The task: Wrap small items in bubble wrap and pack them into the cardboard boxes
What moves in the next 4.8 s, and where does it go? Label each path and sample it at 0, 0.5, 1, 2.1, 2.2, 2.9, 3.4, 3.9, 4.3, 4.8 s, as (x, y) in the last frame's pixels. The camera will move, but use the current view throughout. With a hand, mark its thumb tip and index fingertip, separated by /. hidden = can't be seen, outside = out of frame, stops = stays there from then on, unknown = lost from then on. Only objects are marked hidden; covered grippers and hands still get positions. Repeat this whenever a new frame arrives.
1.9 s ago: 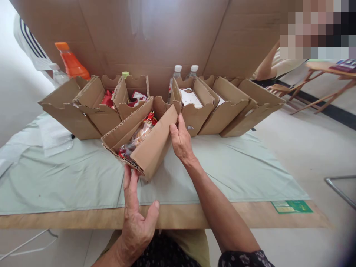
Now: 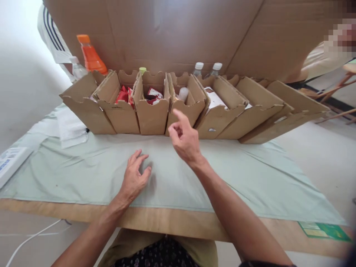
cardboard box with maroon and white pouch: (152, 104) (143, 117) (210, 183) (215, 136) stops
bubble wrap strip: (72, 128) (72, 128) (72, 128) (72, 128) (70, 125) (130, 190) (184, 191) (182, 191) (176, 189) (177, 193)
left hand: (147, 167)/(148, 157) (123, 154)/(115, 143) (145, 201)/(127, 171) (68, 127)/(59, 124) (68, 123)/(65, 124) (154, 193)/(159, 195) (175, 202)/(181, 195) (162, 204)/(162, 183) (168, 211)/(169, 188) (158, 211)/(163, 198)
right hand: (171, 128)/(170, 111) (160, 128)/(157, 130) (277, 220)/(285, 175) (218, 171)/(223, 174) (217, 171)/(222, 174) (222, 185)/(221, 176) (218, 187)/(221, 174) (213, 204)/(212, 187) (192, 204)/(190, 187) (215, 207)/(207, 205)

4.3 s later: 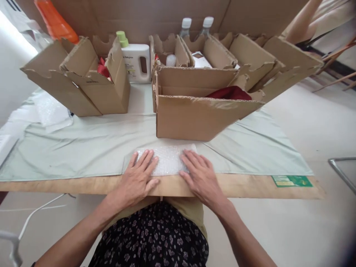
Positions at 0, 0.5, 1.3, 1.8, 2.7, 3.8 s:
bubble wrap strip: (166, 159) (166, 162) (150, 165) (154, 164) (154, 166) (150, 169)
left hand: (158, 177)/(159, 158) (149, 177)/(153, 166) (140, 194)/(146, 176) (142, 175)/(141, 159) (140, 178)/(147, 172) (142, 176)/(135, 157)
right hand: (180, 169)/(178, 156) (199, 169)/(192, 167) (141, 200)/(139, 187) (160, 182)/(158, 168) (161, 180)/(156, 175) (160, 176)/(155, 171)

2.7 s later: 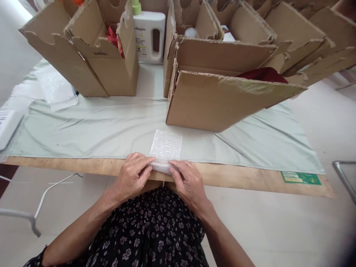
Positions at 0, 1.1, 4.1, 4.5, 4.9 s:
cardboard box with maroon and white pouch: (224, 88) (224, 88) (234, 125) (199, 113) (127, 93)
bubble wrap strip: (165, 154) (160, 157) (157, 39) stops
left hand: (150, 165)/(157, 160) (152, 163)/(145, 143) (178, 162)/(156, 116) (168, 157)/(139, 121) (142, 151)/(104, 125)
right hand: (172, 168)/(167, 163) (171, 164)/(166, 159) (247, 163)/(249, 148) unknown

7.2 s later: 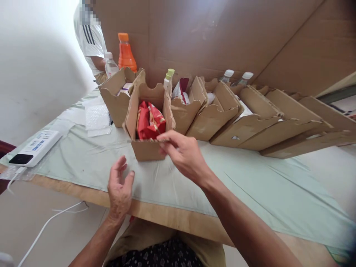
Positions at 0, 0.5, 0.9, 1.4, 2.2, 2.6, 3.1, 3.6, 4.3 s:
cardboard box with red snack bags: (150, 122) (209, 194) (239, 145) (227, 142) stops
bubble wrap strip: (97, 119) (97, 119) (97, 119) (97, 119) (97, 116) (143, 164) (197, 203) (207, 204) (200, 195)
left hand: (133, 171)/(126, 158) (165, 201)/(155, 179) (187, 163)/(182, 145) (107, 134)/(104, 126) (96, 125)/(98, 125) (141, 173)/(142, 175) (198, 220)/(198, 222) (212, 231)/(201, 199) (157, 174)/(151, 155)

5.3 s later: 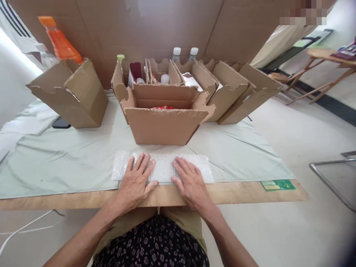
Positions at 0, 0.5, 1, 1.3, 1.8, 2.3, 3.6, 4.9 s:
bubble wrap strip: (162, 168) (161, 167) (139, 193) (137, 192) (124, 170) (122, 166) (129, 175) (133, 172)
left hand: (154, 178)/(154, 162) (126, 170)/(122, 166) (110, 150)/(108, 132) (126, 171)/(131, 162) (123, 191)/(125, 182) (120, 187)/(110, 166) (121, 194)/(123, 187) (136, 182)/(139, 173)
right hand: (173, 176)/(171, 163) (197, 163)/(198, 161) (158, 218)/(158, 213) (147, 221)/(152, 222) (153, 178)/(141, 179) (148, 190)/(136, 183) (138, 187)/(133, 185) (141, 178)/(138, 174)

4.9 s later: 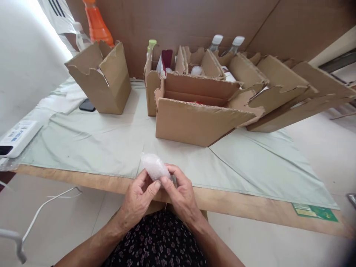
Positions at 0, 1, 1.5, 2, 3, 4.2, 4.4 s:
cardboard box with red snack bags: (200, 111) (203, 109) (196, 109) (201, 107) (274, 152) (115, 111) (113, 110)
bubble wrap strip: (155, 167) (191, 134) (214, 113) (128, 92) stops
left hand: (158, 178)/(159, 168) (167, 131)/(175, 125) (170, 129)/(174, 125) (169, 130)/(149, 98) (196, 180)/(178, 132) (130, 164)/(108, 141) (132, 161)/(110, 137)

